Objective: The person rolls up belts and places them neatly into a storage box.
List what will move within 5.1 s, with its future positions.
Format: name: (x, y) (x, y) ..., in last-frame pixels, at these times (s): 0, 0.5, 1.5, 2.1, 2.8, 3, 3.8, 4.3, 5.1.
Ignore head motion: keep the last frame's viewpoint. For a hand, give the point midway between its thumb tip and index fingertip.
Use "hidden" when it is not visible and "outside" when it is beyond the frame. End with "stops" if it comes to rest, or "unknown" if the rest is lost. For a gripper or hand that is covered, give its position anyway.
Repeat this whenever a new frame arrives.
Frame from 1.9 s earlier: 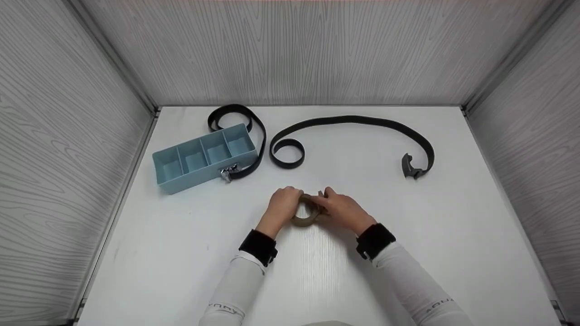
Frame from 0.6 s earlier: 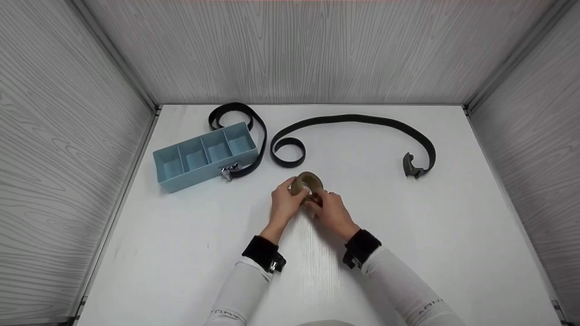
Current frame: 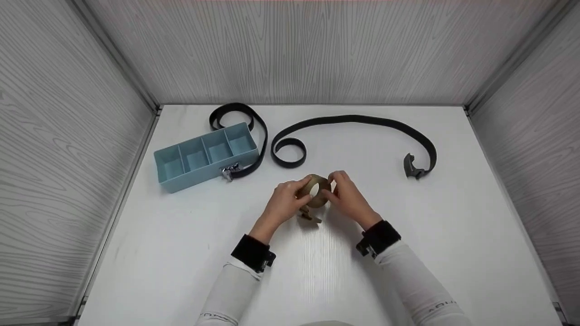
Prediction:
tan belt: (314, 192) (318, 193) (319, 185) (312, 188) (271, 176) (251, 173) (170, 149) (164, 151) (169, 155)
left hand: (308, 182) (313, 186) (310, 178) (304, 179) (263, 168) (243, 164) (164, 143) (160, 146) (170, 156)
right hand: (320, 183) (320, 183) (318, 180) (310, 185) (322, 191) (333, 191) (351, 195) stops

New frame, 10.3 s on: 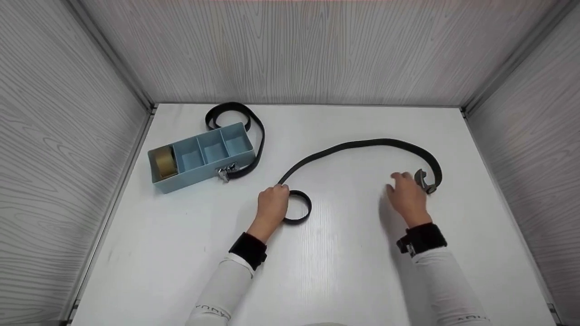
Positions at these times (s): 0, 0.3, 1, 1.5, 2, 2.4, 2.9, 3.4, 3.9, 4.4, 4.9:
dark green belt with gray buckle: (335, 149) (336, 148) (334, 148) (333, 149) (334, 148) (334, 150) (334, 153) (334, 159) (332, 163) stops
left hand: (280, 189) (284, 191) (277, 194) (280, 195) (284, 202) (282, 201) (283, 202) (281, 199) (285, 201) (287, 200) (291, 200)
right hand: (385, 177) (324, 195) (306, 196) (294, 201) (293, 200) (300, 199) (298, 202) (299, 205) (299, 204) (305, 209) (302, 206)

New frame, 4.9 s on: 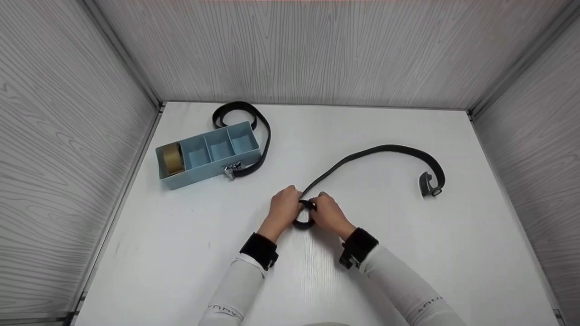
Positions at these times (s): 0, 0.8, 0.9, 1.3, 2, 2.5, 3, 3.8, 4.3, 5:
dark green belt with gray buckle: (335, 166) (332, 169) (332, 168) (327, 170) (322, 171) (322, 172) (321, 172) (316, 178) (314, 178) (310, 184)
right hand: (306, 205) (308, 207) (307, 207) (306, 203) (308, 198) (310, 200) (313, 199) (314, 198) (317, 201) (313, 198)

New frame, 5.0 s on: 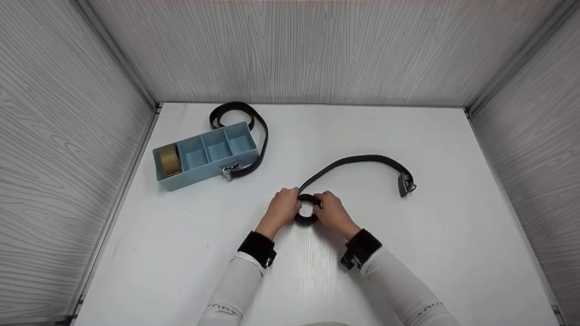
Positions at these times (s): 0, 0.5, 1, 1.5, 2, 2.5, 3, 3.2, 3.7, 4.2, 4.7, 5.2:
dark green belt with gray buckle: (307, 184) (306, 187) (310, 198) (311, 202) (314, 201) (317, 200) stops
left hand: (293, 197) (294, 196) (294, 195) (297, 200) (301, 200) (302, 197) (303, 196) (304, 195) (304, 202) (304, 202) (303, 198) (303, 197)
right hand: (310, 198) (310, 201) (311, 203) (312, 200) (318, 203) (318, 197) (317, 195) (320, 196) (319, 198) (321, 202) (323, 202) (321, 195)

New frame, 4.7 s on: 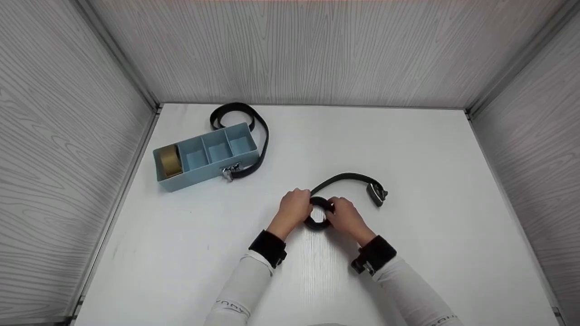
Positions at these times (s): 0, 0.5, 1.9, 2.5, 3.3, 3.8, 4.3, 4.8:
right hand: (323, 204) (321, 197) (324, 202) (323, 201) (322, 200) (334, 187) (356, 187) (327, 198)

